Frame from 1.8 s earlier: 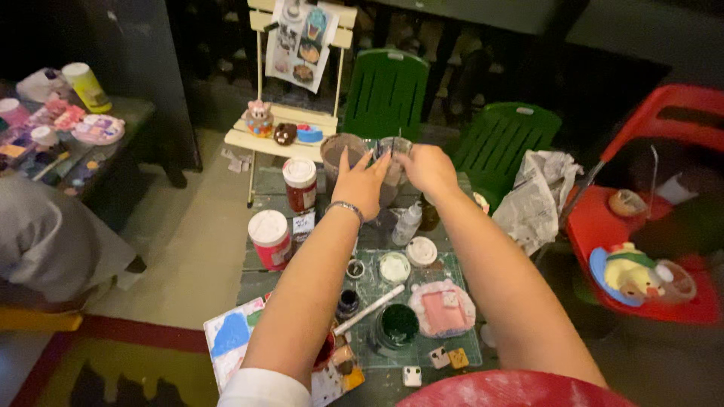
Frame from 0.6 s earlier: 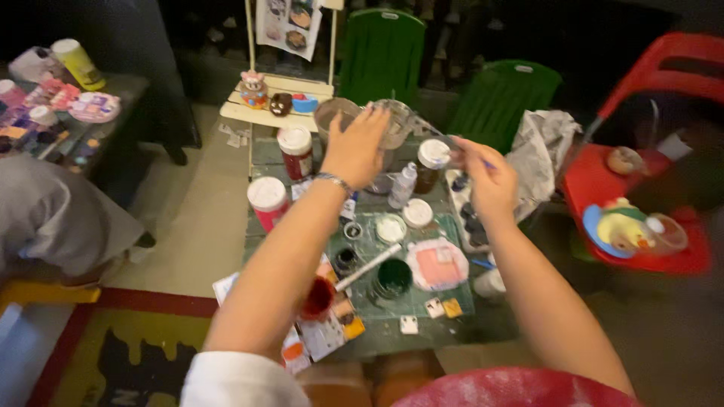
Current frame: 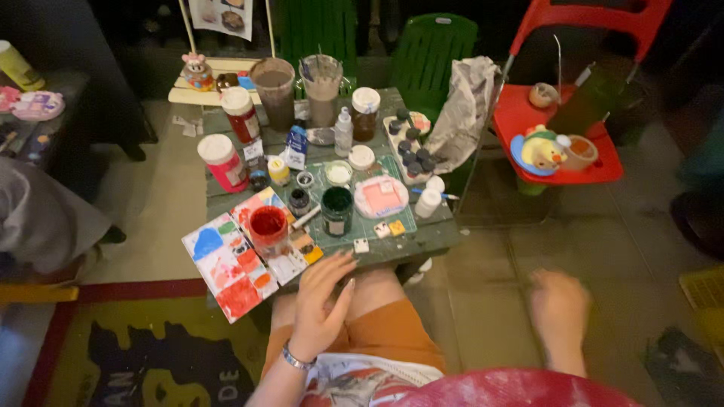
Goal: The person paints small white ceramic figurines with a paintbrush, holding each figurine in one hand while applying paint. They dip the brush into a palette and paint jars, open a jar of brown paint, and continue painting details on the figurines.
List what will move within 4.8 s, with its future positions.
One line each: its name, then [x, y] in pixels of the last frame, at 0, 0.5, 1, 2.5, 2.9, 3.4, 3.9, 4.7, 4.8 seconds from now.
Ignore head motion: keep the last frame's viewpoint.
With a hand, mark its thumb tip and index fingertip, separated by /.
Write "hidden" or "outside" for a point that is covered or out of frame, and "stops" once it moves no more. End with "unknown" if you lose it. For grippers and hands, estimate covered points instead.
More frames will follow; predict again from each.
thin blue paintbrush: [441, 174] [549, 319] [538, 345] [621, 377] [590, 372] [564, 360] [554, 352] [615, 365] [601, 354]
left hand: [349, 285]/[350, 266] [399, 353]/[403, 333] [460, 358]/[465, 331] [485, 305]/[498, 326] [517, 345]/[528, 341] [514, 341]/[508, 351] [508, 345]/[503, 346] [447, 308]/[464, 308] [439, 303]/[448, 305]
right hand: [544, 286]/[542, 283] [597, 337]/[572, 337] [591, 363]/[573, 344] [675, 400]/[659, 392] [643, 385]/[630, 386] [591, 367]/[587, 365] [584, 352]/[579, 360] [650, 369]/[628, 370] [638, 357]/[616, 360]

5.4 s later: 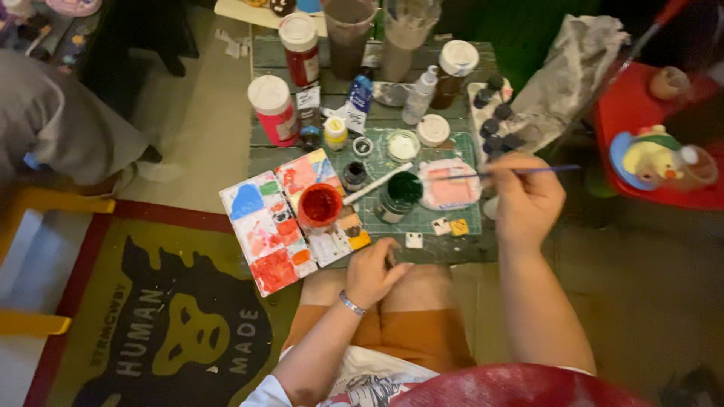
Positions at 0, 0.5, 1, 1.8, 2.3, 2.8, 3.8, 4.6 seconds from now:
thin blue paintbrush: [498, 173] [393, 113] [375, 114] [366, 136] [384, 127] [482, 229] [482, 247] [479, 251]
left hand: [408, 264]/[394, 248] [399, 252]/[387, 234] [397, 251]/[387, 231] [398, 250]/[388, 232] [396, 250]/[386, 232] [416, 252]/[395, 228] [426, 252]/[413, 226] [422, 248]/[414, 220]
right hand: [499, 169]/[499, 172] [380, 117]/[383, 118] [371, 118]/[373, 116] [360, 143]/[362, 142] [381, 131]/[381, 133] [521, 226]/[496, 228] [494, 248]/[481, 248] [492, 249]/[478, 252]

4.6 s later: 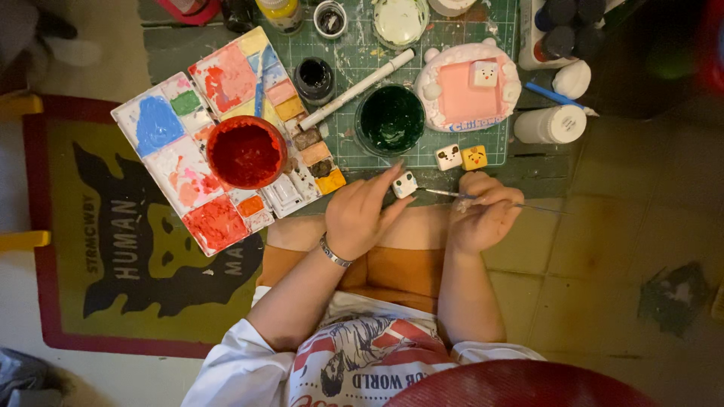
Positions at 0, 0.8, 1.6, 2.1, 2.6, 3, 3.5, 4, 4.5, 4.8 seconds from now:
thin blue paintbrush: [489, 200] [478, 206] stops
right hand: [507, 201]/[487, 200] [496, 208]/[482, 207] [481, 212]/[471, 209] [477, 213]/[468, 207] [476, 212]/[469, 206] [477, 211]/[469, 206] stops

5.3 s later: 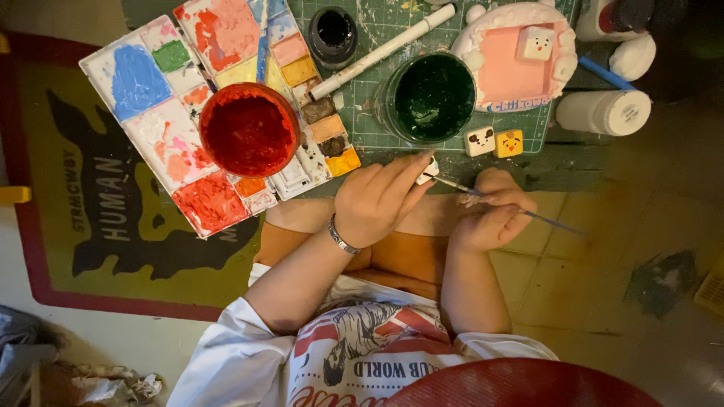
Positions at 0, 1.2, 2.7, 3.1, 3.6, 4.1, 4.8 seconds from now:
thin blue paintbrush: [503, 203] [508, 202] [513, 201] [529, 194] [522, 192] [526, 191] [513, 192]
left hand: [424, 181]/[423, 153] [424, 181]/[422, 149] [425, 180]/[422, 151] [422, 184]/[418, 144] [423, 188]/[417, 144] [423, 196]/[416, 145] [419, 192]/[420, 149]
right hand: [509, 206]/[494, 199] [522, 209]/[505, 203] [528, 204]/[508, 201] [562, 200]/[529, 200] [541, 196]/[520, 191] [538, 193]/[521, 189] [519, 194]/[507, 191]

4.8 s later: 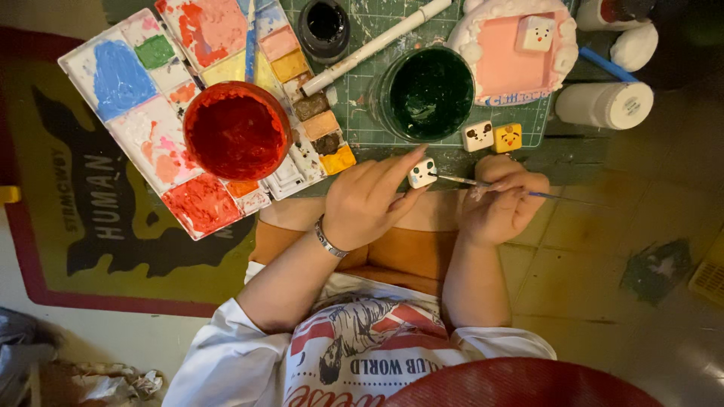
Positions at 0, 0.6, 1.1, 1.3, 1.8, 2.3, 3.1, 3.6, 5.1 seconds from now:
thin blue paintbrush: [511, 189] [510, 189] [512, 190] [512, 192] [511, 193] [512, 194] [517, 191] [509, 198] [496, 221]
left hand: [416, 188]/[418, 146] [416, 189]/[416, 149] [417, 188]/[418, 149] [417, 188]/[418, 150] [419, 186]/[422, 151] [420, 187]/[424, 152] [416, 185]/[422, 149] [411, 180]/[421, 162] [410, 181]/[423, 167]
right hand: [518, 191]/[505, 187] [517, 190]/[503, 187] [515, 193]/[500, 189] [512, 191]/[500, 189] [511, 195]/[498, 189] [512, 195]/[499, 190] [519, 192]/[506, 188] [519, 203]/[509, 196] [485, 223]/[483, 206]

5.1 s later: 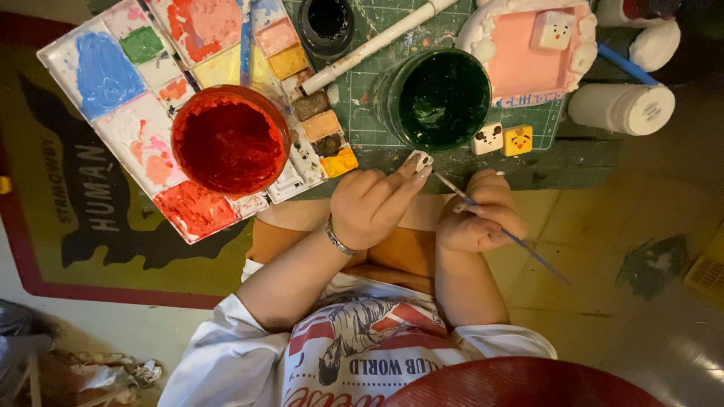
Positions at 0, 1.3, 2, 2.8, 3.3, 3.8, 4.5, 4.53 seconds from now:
thin blue paintbrush: [498, 227] [498, 225] [499, 224] [560, 206] [563, 236] [551, 203] [570, 245] [571, 244]
left hand: [409, 184]/[422, 171] [407, 186]/[423, 171] [406, 184]/[423, 170] [422, 188]/[420, 149] [424, 197]/[425, 150] [427, 198]/[425, 152] [420, 212]/[415, 166] [420, 210]/[416, 165]
right hand: [486, 229]/[485, 210] [486, 229]/[483, 210] [490, 227]/[486, 208] [581, 214]/[552, 205] [576, 232]/[560, 229] [567, 203]/[539, 201] [608, 257]/[580, 248] [610, 257]/[582, 248]

